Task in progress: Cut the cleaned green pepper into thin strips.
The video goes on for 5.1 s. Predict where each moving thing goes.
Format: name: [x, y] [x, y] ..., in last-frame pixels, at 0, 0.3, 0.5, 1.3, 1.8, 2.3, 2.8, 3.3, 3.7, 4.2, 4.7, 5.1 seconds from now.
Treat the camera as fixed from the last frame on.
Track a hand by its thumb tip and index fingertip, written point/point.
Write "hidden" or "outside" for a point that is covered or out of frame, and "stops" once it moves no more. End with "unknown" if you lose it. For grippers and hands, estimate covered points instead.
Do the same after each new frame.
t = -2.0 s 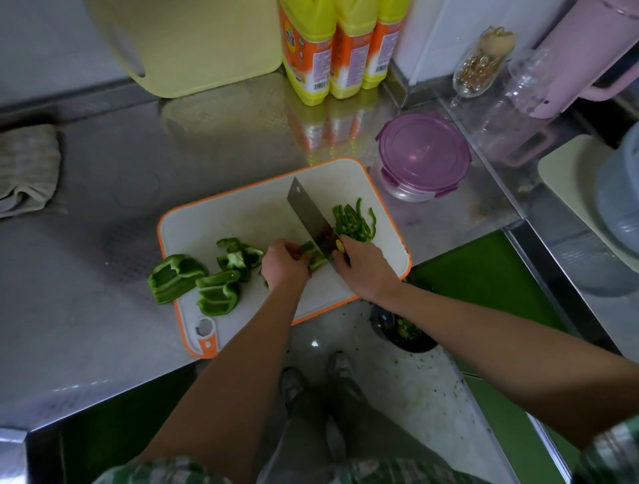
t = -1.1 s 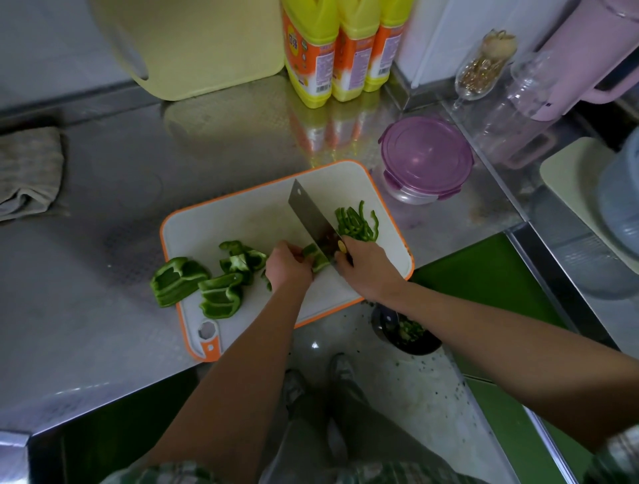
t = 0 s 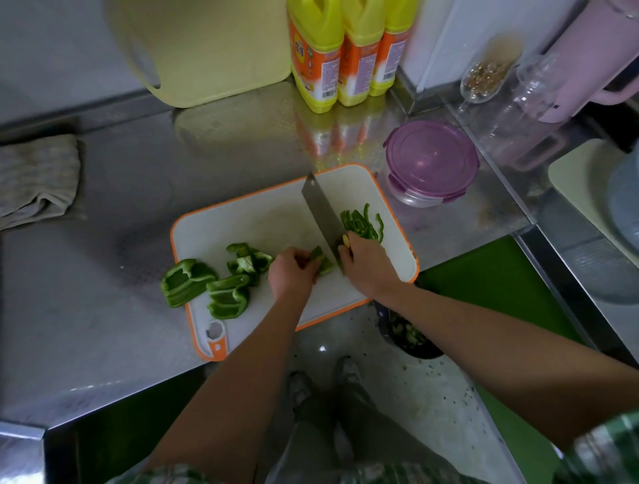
cleaver with black handle: [326, 218] [323, 228] [323, 226] [324, 221] [317, 233] [309, 221] [311, 225] [314, 231] [309, 224] [313, 223] [311, 233] [309, 219]
right hand: [341, 243]/[346, 251] [345, 255]/[354, 263] [345, 253]/[354, 262] [339, 248]/[343, 255] [337, 259]/[344, 266] [329, 250]/[333, 255] [333, 253]/[338, 257] [336, 259]/[343, 266] [329, 251]/[335, 258] [333, 251]/[340, 259] [334, 257]/[339, 262] [327, 246]/[333, 250]

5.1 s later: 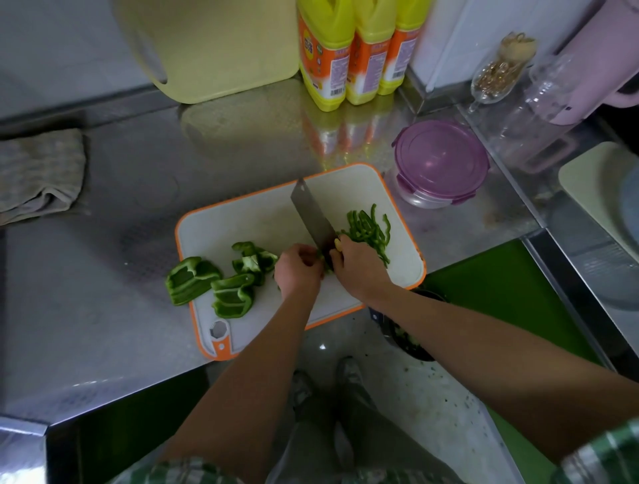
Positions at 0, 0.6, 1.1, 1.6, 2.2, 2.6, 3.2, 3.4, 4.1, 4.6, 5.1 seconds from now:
cleaver with black handle: [316, 219] [320, 227] [316, 228] [317, 220] [326, 217] [333, 230] [332, 225] [301, 241] [289, 245] [307, 233] [313, 240]
large ribbed green pepper piece: [233, 295] [233, 295] [233, 295] [233, 295] [233, 295] [233, 295] [226, 293] [220, 296] [251, 296] [300, 266] [313, 265]
left hand: [317, 261]/[314, 252] [315, 260]/[313, 254] [316, 260]/[314, 254] [314, 261]/[315, 253] [299, 250]/[304, 252] [294, 262]/[297, 258] [249, 268]/[248, 256] [237, 276]/[230, 263] [240, 298]/[232, 293] [293, 253]/[298, 270] [304, 254]/[303, 262]
right hand: [333, 246]/[339, 250] [340, 257]/[345, 261] [334, 258]/[338, 263] [335, 250]/[340, 254] [342, 246]/[349, 253] [351, 255]/[359, 264] [345, 250]/[353, 260] [322, 261]/[328, 267] [306, 267]/[313, 275] [331, 261]/[336, 266] [335, 266]/[342, 273]

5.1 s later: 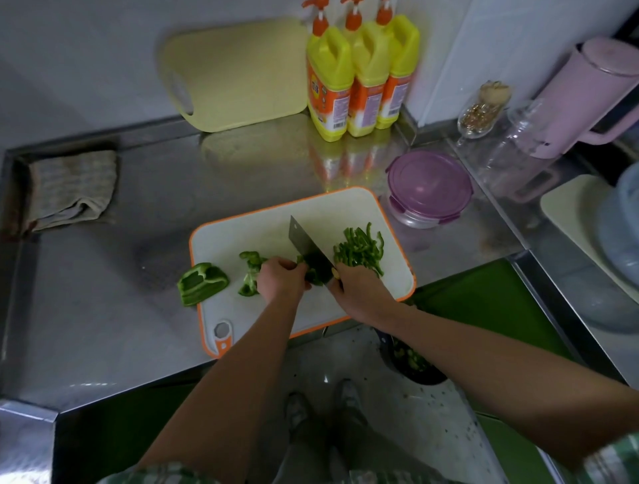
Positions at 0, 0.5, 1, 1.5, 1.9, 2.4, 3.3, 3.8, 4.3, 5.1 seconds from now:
cleaver with black handle: [312, 250] [304, 250] [299, 246] [310, 246] [305, 243] [317, 238] [353, 234] [340, 230] [335, 238] [323, 235]
large ribbed green pepper piece: [312, 272] [308, 273] [304, 274] [306, 273] [302, 275] [315, 271] [329, 259] [312, 252] [314, 255] [290, 271]
small irregular green pepper chunks: [251, 271] [251, 271] [251, 271] [251, 271] [251, 271] [251, 271] [251, 271] [251, 271] [251, 271] [254, 256]
left hand: [303, 262]/[302, 269] [297, 263]/[299, 268] [292, 272]/[292, 268] [290, 274]/[297, 278] [285, 274]/[292, 273] [299, 263]/[303, 270] [314, 264]/[329, 247] [317, 264]/[318, 253] [312, 254]/[303, 252] [261, 264]/[248, 258]
right hand: [331, 274]/[337, 281] [327, 273]/[328, 273] [322, 270]/[325, 273] [333, 271]/[339, 276] [325, 265]/[330, 266] [337, 263]/[341, 268] [366, 260]/[369, 269] [356, 256]/[359, 267] [351, 264]/[355, 275] [334, 260]/[339, 267]

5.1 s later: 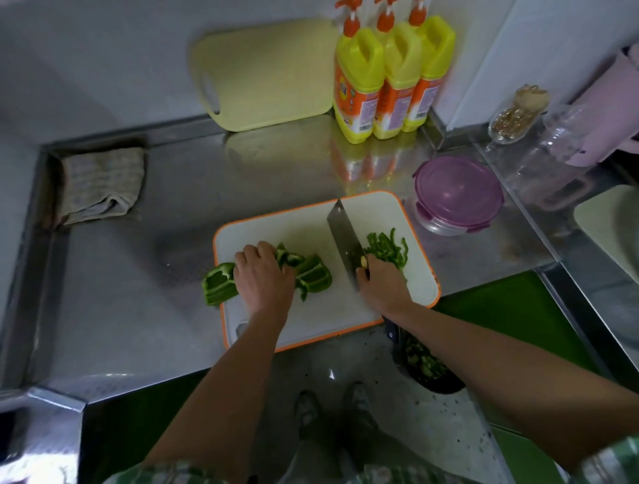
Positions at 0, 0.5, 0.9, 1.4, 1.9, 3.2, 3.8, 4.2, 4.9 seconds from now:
cleaver with black handle: [347, 239] [341, 250] [344, 253] [342, 249] [340, 251] [339, 247] stops
large ribbed green pepper piece: [313, 274] [316, 269] [327, 267] [338, 270] stops
left hand: [284, 266]/[272, 260] [313, 276]/[305, 282] [334, 276]/[314, 265] [322, 263]/[327, 279] [322, 270]/[322, 282] [324, 271]/[323, 283] [322, 269]/[319, 279] stops
right hand: [358, 265]/[363, 273] [358, 276]/[361, 283] [365, 279]/[369, 286] [363, 274]/[366, 281] [361, 276]/[362, 277] stops

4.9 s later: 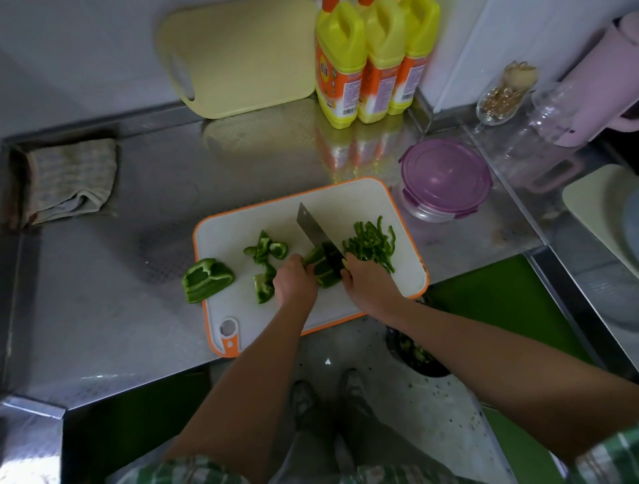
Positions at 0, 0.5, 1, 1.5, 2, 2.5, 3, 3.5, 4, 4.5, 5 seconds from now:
cleaver with black handle: [321, 237] [326, 229] [323, 234] [315, 242] [314, 240] [312, 231] [312, 230] [329, 231] [324, 241] [313, 237] [328, 223]
left hand: [306, 262]/[302, 267] [313, 266]/[307, 270] [307, 262]/[303, 264] [303, 264]/[307, 266] [305, 262]/[303, 264] [308, 261]/[304, 262] [308, 259]/[305, 263] [314, 256]/[319, 273] [313, 261]/[314, 271] [313, 264]/[308, 272] [317, 253]/[310, 264]
right hand: [343, 267]/[346, 270] [342, 254]/[347, 261] [347, 262]/[348, 264] [339, 265]/[339, 262] [340, 265]/[339, 263] [334, 257]/[336, 256] [336, 257]/[337, 258] [347, 256]/[350, 261] [348, 267]/[351, 271] [341, 268]/[338, 264] [347, 249]/[352, 253]

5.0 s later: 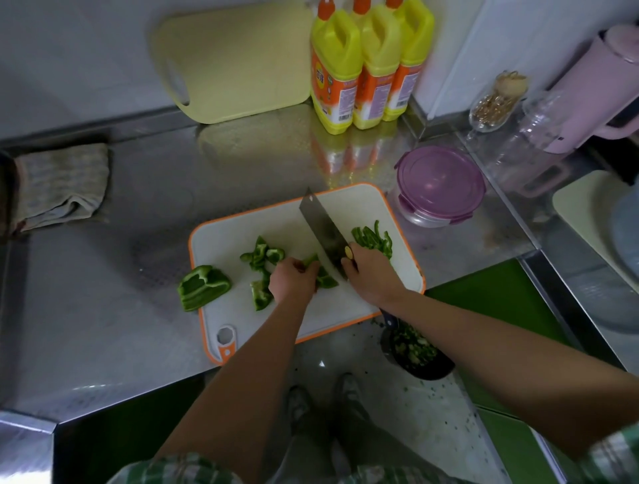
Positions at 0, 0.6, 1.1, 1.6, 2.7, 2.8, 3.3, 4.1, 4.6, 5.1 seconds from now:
cleaver with black handle: [326, 230] [317, 244] [309, 240] [319, 237] [309, 241] [308, 240] [320, 237] [319, 245] [320, 245] [319, 237]
right hand: [345, 255]/[350, 258] [341, 270]/[343, 269] [334, 267]/[337, 268] [340, 264]/[344, 268] [334, 267]/[336, 269] [334, 267]/[335, 268] [342, 263]/[345, 265] [342, 275]/[343, 279] [343, 275]/[345, 279] [338, 264]/[341, 270]

